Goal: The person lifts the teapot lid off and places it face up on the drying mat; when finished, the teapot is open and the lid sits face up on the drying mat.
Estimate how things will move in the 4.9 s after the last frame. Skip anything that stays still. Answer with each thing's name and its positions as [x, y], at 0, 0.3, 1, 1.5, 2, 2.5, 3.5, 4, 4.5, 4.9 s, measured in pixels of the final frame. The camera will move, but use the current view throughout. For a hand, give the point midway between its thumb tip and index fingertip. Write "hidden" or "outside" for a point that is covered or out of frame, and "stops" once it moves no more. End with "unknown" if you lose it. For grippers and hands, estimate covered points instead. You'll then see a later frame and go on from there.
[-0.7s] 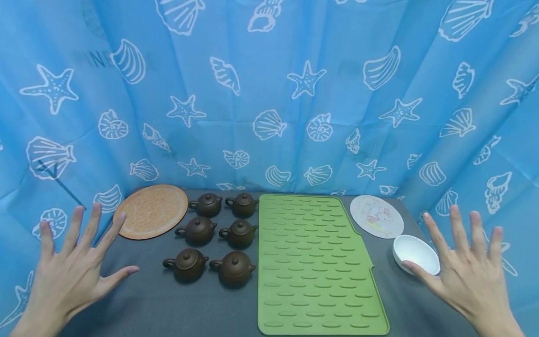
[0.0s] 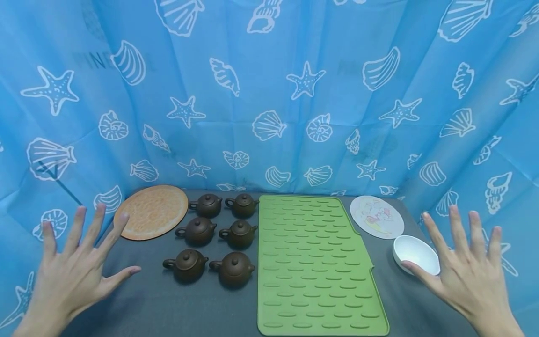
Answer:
brown clay teapot lid: [235, 263] [235, 263] [235, 263] [235, 263] [235, 263] [235, 263] [234, 262] [247, 252] [270, 247] [277, 247]
left hand: [137, 245] [137, 246] [151, 242] [177, 255] [210, 262] [221, 259] [226, 262] stops
right hand: [422, 244] [421, 243] [394, 242] [348, 245] [297, 254] [250, 259] [238, 259] [254, 249] [274, 240] [279, 249]

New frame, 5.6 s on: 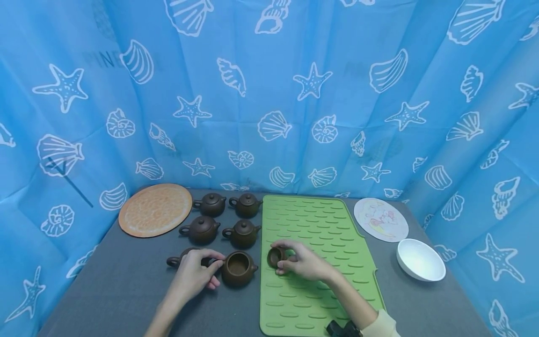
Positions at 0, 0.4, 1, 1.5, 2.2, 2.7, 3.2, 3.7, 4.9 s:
brown clay teapot lid: [244, 227] [244, 227] [244, 227] [244, 227] [242, 228] [242, 226] [256, 221] [287, 228] [301, 258]
left hand: [229, 261] [229, 261] [228, 255] [231, 232] [233, 226] stops
right hand: [281, 256] [279, 257] [281, 249] [271, 227] [248, 225] [247, 224] [264, 219] [291, 224] [303, 260]

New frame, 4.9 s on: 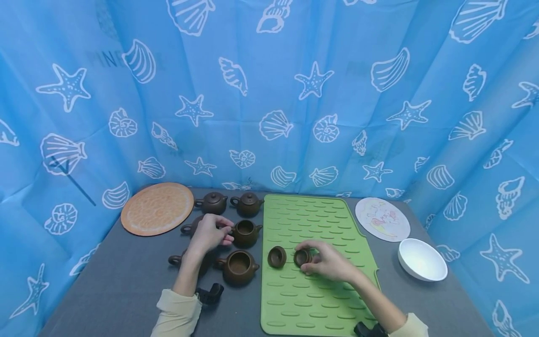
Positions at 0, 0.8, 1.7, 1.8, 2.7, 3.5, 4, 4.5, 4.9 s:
brown clay teapot lid: [248, 198] [248, 198] [248, 198] [248, 198] [246, 199] [247, 196] [273, 200] [303, 221] [322, 238]
left hand: [237, 227] [233, 204] [241, 195] stops
right hand: [304, 259] [303, 248] [267, 202] [264, 199] [253, 197] [255, 195] [282, 199] [309, 217] [325, 239]

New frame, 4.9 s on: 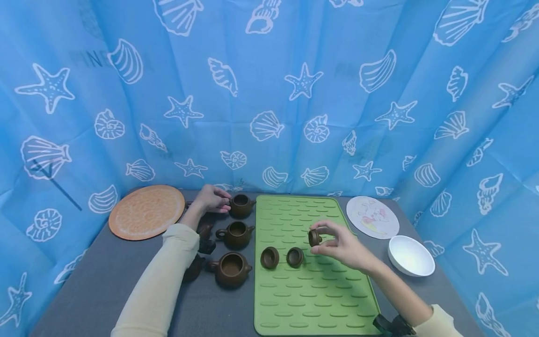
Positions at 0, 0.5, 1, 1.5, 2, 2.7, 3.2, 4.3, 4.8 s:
brown clay teapot lid: [313, 238] [318, 257] stops
left hand: [234, 199] [234, 199] [234, 198] [232, 197] [226, 196] [212, 193] [197, 196] [196, 201] [196, 202]
right hand: [317, 239] [323, 256] [321, 259] [319, 257] [319, 247] [305, 232] [269, 215] [217, 190] [211, 197]

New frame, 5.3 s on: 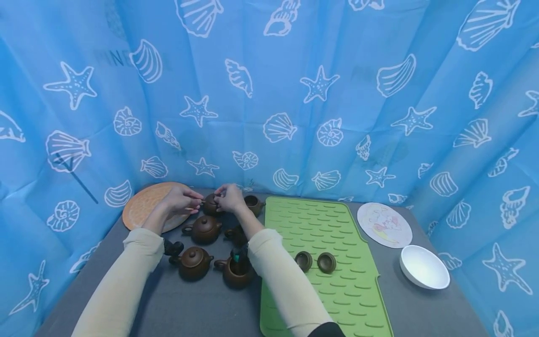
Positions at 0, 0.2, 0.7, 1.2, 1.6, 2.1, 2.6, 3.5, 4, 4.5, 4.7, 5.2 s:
brown clay teapot lid: [212, 199] [212, 199] [215, 192] [253, 184] [278, 195] [285, 214] [280, 230] stops
left hand: [206, 200] [206, 200] [207, 200] [206, 200] [206, 201] [206, 201] [206, 200] [204, 198] [199, 199] [198, 212] [197, 219] [194, 226]
right hand: [220, 197] [219, 197] [222, 190] [259, 182] [283, 190] [287, 216] [285, 228] [282, 234] [283, 229] [274, 221] [266, 220] [234, 216]

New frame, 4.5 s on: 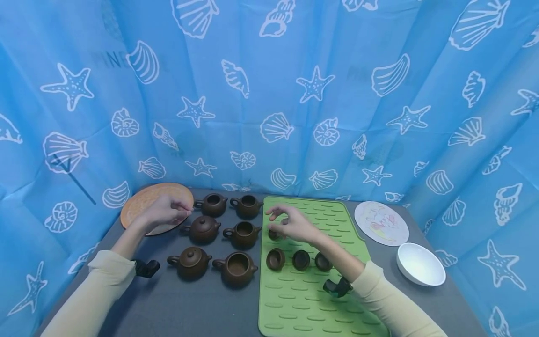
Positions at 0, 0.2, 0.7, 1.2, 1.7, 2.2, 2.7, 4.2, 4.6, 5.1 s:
brown clay teapot lid: [203, 223] [203, 223] [203, 223] [203, 223] [201, 224] [201, 223] [214, 216] [299, 224] [297, 232] [297, 233]
left hand: [196, 212] [195, 219] [192, 226] stops
right hand: [272, 220] [263, 220] [231, 216] [208, 217] [207, 222] [208, 220] [222, 214] [303, 225] [303, 232] [302, 235]

